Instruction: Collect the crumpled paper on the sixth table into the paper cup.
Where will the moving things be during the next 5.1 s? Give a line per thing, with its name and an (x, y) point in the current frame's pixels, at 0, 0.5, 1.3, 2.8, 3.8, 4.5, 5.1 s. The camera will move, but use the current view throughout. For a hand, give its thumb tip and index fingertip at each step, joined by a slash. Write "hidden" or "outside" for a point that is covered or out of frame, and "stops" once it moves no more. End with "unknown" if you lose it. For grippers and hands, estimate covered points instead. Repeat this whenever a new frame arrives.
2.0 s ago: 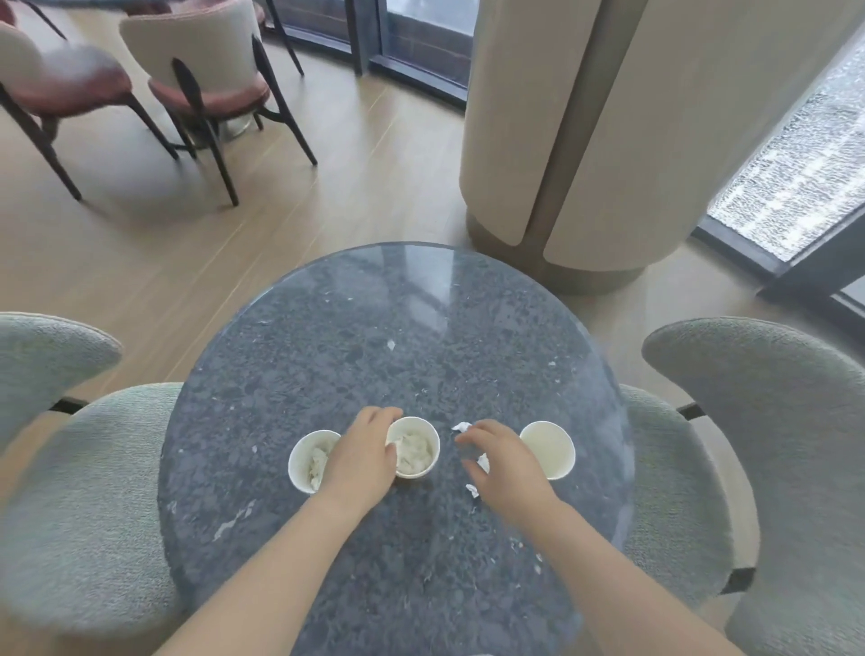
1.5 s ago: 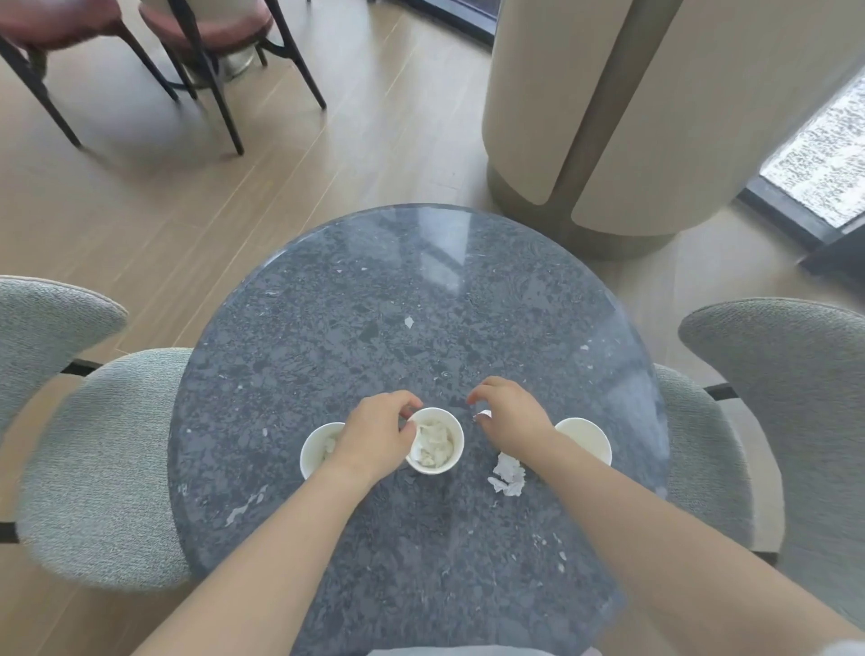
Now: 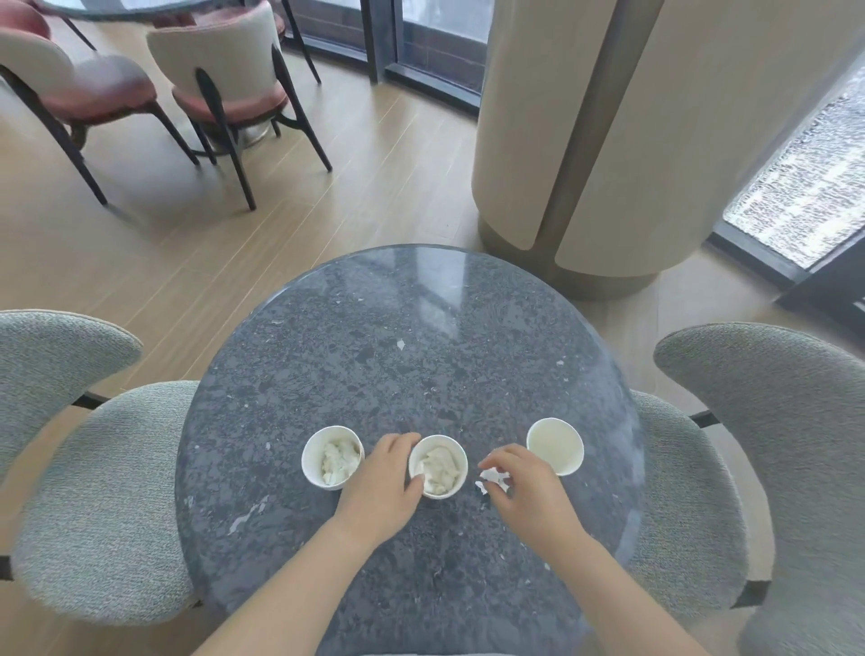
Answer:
stack of red paper cups: (333, 457) (333, 457) (333, 457) (333, 457) (384, 470) (462, 418) (502, 433)
stack of red paper cups: (438, 467) (438, 467) (438, 467) (438, 467) (460, 467) (523, 407) (540, 435)
larger crumpled white paper: (492, 479) (490, 472) (457, 447) (446, 468) hidden hidden hidden
left hand: (423, 468)/(421, 433) (421, 493)/(424, 479) (423, 478)/(424, 464) (445, 490)/(444, 438) (378, 474)/(381, 452) (457, 431)/(472, 409) (506, 446)/(517, 425)
right hand: (487, 483)/(476, 471) (498, 506)/(481, 497) (467, 463)/(459, 453) (453, 471)/(440, 454) (455, 486)/(462, 481) (536, 446)/(538, 435) (562, 467)/(556, 456)

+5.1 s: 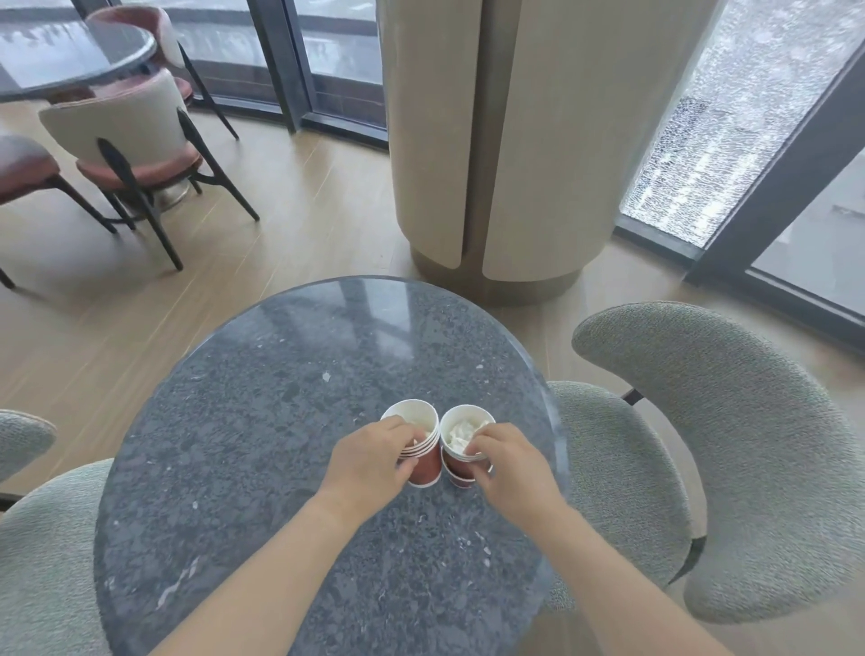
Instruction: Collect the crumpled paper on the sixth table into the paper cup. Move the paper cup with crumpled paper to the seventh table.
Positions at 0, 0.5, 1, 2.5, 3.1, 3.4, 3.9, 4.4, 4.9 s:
stack of red paper cups: (415, 441) (423, 448) (425, 444) outside hidden hidden hidden hidden hidden
stack of red paper cups: (465, 437) (472, 446) (473, 434) outside hidden hidden hidden hidden hidden
single red paper cup: (461, 475) hidden hidden outside hidden hidden hidden hidden hidden
left hand: (416, 451)/(425, 430) (418, 470)/(424, 462) (426, 467)/(431, 454) outside unknown
right hand: (473, 461)/(468, 452) (479, 473)/(472, 467) (492, 482)/(480, 465) outside unknown

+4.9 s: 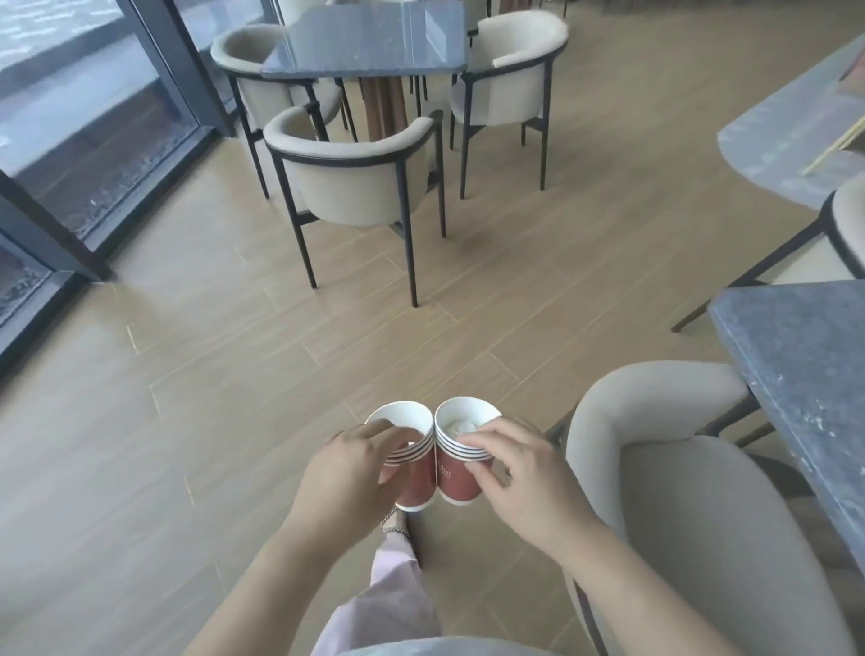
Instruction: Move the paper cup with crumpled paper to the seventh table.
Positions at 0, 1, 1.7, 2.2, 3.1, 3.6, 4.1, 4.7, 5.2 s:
stack of red paper cups: (406, 452) (512, 108) (556, 25) outside outside outside outside outside outside
stack of red paper cups: (466, 438) (542, 114) (577, 27) outside outside outside outside outside outside
single red paper cup: (457, 483) (529, 130) (567, 38) outside outside outside outside outside outside
left hand: (404, 464)/(421, 444) (508, 113)/(518, 108) (551, 30)/(561, 23) outside outside outside outside outside outside
right hand: (474, 461)/(460, 441) (546, 126)/(543, 113) (578, 36)/(577, 27) outside outside outside outside outside outside

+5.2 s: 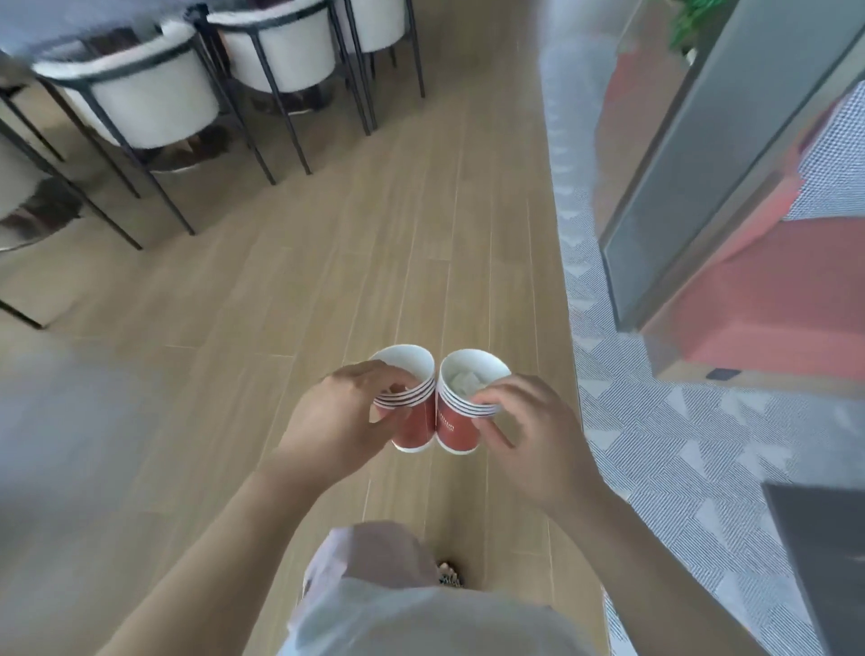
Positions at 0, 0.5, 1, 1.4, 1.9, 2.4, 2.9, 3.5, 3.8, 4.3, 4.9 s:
stack of red paper cups: (407, 395) (408, 125) (450, 39) outside outside outside outside outside outside outside outside
stack of red paper cups: (470, 390) (448, 121) (477, 40) outside outside outside outside outside outside outside outside
single red paper cup: (457, 431) (439, 145) (469, 57) (491, 7) outside outside outside outside outside outside outside
left hand: (396, 414)/(412, 392) (406, 131)/(414, 126) (447, 44)/(453, 37) outside outside outside outside outside outside outside outside
right hand: (481, 418)/(476, 400) (453, 140)/(449, 126) (480, 53)/(477, 41) (500, 3)/outside outside outside outside outside outside outside outside

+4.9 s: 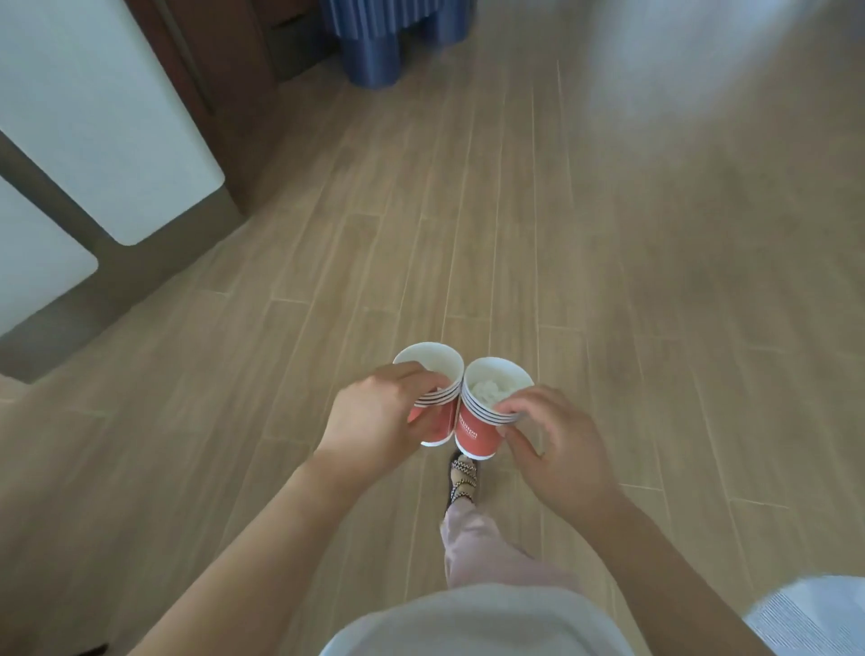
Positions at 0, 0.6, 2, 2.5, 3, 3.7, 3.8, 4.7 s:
stack of red paper cups: (431, 391) (465, 97) outside outside outside outside outside outside
stack of red paper cups: (492, 396) (501, 106) outside outside outside outside outside outside
single red paper cup: (477, 437) (491, 126) outside outside outside outside outside outside
left hand: (435, 410)/(443, 390) (468, 103)/(471, 102) outside outside outside outside outside outside
right hand: (509, 428)/(499, 412) (510, 124)/(504, 110) outside outside outside outside outside outside

